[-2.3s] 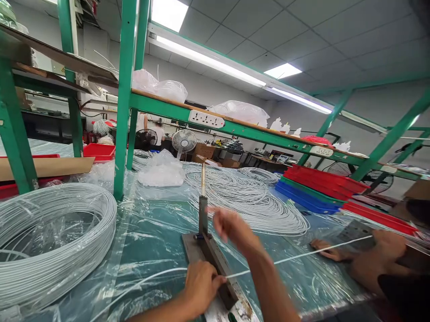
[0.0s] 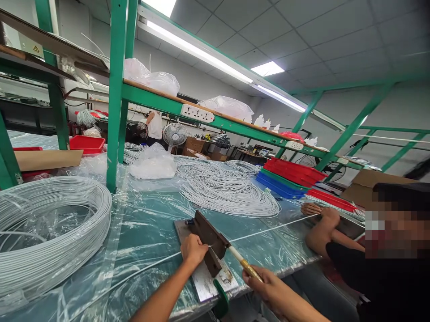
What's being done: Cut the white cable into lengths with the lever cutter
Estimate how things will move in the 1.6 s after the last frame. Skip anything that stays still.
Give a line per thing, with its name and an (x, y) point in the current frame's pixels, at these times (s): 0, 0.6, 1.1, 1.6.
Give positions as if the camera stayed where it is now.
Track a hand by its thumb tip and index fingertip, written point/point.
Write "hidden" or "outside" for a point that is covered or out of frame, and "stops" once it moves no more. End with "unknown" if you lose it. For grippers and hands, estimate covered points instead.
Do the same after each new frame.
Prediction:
lever cutter handle with blade: (238, 257) (238, 259) (238, 251) (208, 177)
white cable: (196, 249) (196, 251) (195, 247) (188, 255)
left hand: (204, 246)/(203, 249) (204, 247)/(204, 250) (207, 238)/(203, 248) (201, 241)/(197, 254)
right hand: (238, 275)/(247, 283) (240, 279)/(253, 294) (258, 264)/(244, 254) (221, 159)/(210, 165)

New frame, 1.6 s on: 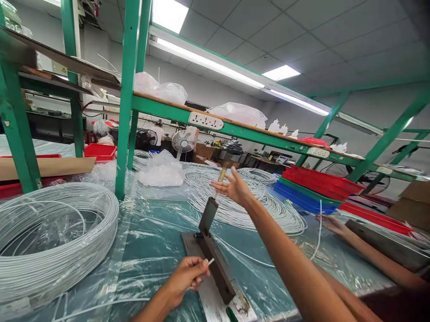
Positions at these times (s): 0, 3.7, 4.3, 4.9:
lever cutter handle with blade: (218, 186) (203, 188) (206, 187) (253, 242)

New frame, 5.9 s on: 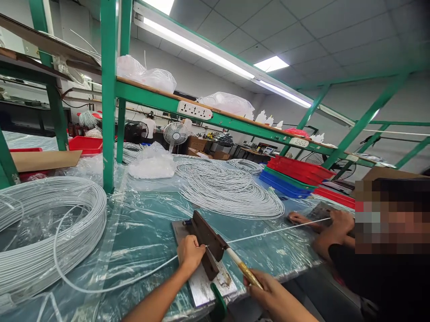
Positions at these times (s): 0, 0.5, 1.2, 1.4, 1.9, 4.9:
lever cutter handle with blade: (236, 260) (238, 249) (194, 177) (192, 175) (195, 178) (195, 178)
white cable: (192, 250) (187, 255) (191, 251) (173, 222) (178, 210) (192, 258)
left hand: (201, 246)/(199, 250) (202, 250)/(192, 254) (197, 246)/(189, 256) (176, 214)/(177, 233) (182, 205)/(191, 220) (204, 252)/(207, 261)
right hand: (246, 290)/(246, 291) (259, 253)/(245, 249) (191, 164)/(190, 167) (187, 168)/(187, 165) (157, 296)/(142, 304) (203, 187)/(194, 196)

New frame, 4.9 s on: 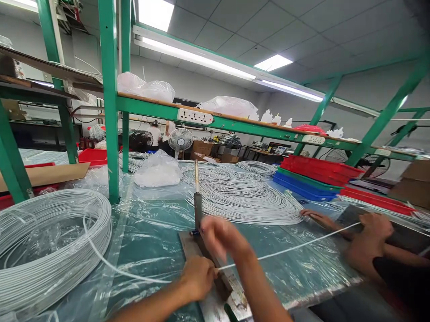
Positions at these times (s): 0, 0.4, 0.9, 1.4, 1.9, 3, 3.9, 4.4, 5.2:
lever cutter handle with blade: (198, 185) (198, 184) (208, 183) (246, 262) (249, 280) stops
left hand: (213, 268)/(217, 278) (206, 268)/(215, 272) (215, 260)/(209, 266) (214, 262)/(209, 268) (212, 262)/(209, 268) (212, 261)/(210, 269) (212, 260)/(210, 269) stops
right hand: (207, 195)/(199, 205) (200, 173)/(196, 181) (220, 171)/(205, 181) (260, 272)/(250, 254) (262, 310)/(256, 303) (252, 298)/outside (264, 307)/outside (263, 306)/(274, 320) (269, 308)/(271, 315)

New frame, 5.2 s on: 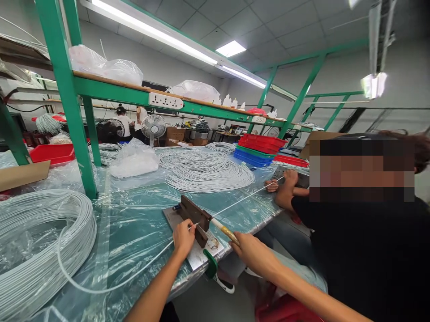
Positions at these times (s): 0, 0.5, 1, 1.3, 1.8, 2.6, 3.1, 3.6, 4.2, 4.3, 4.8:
lever cutter handle with blade: (220, 226) (219, 225) (220, 227) (220, 227) (219, 220) (219, 224) (220, 226) (204, 195) (190, 166) (184, 164) (174, 166)
white cable: (185, 233) (185, 232) (185, 233) (185, 232) (185, 232) (186, 231) (187, 232) (185, 235) (180, 240) (177, 238) (166, 236)
left hand: (194, 226)/(194, 229) (193, 226)/(195, 230) (193, 226)/(194, 230) (193, 226)/(194, 230) (194, 226)/(194, 230) (193, 225)/(194, 229) (193, 225)/(194, 229) (199, 222)/(196, 230) (188, 232)/(193, 234) (182, 232)/(188, 233) (170, 230)/(179, 229)
right hand: (232, 241)/(234, 245) (227, 239)/(235, 249) (230, 241)/(234, 248) (228, 246)/(240, 253) (228, 234)/(236, 238) (229, 240)/(235, 247) (226, 241)/(230, 249) unknown

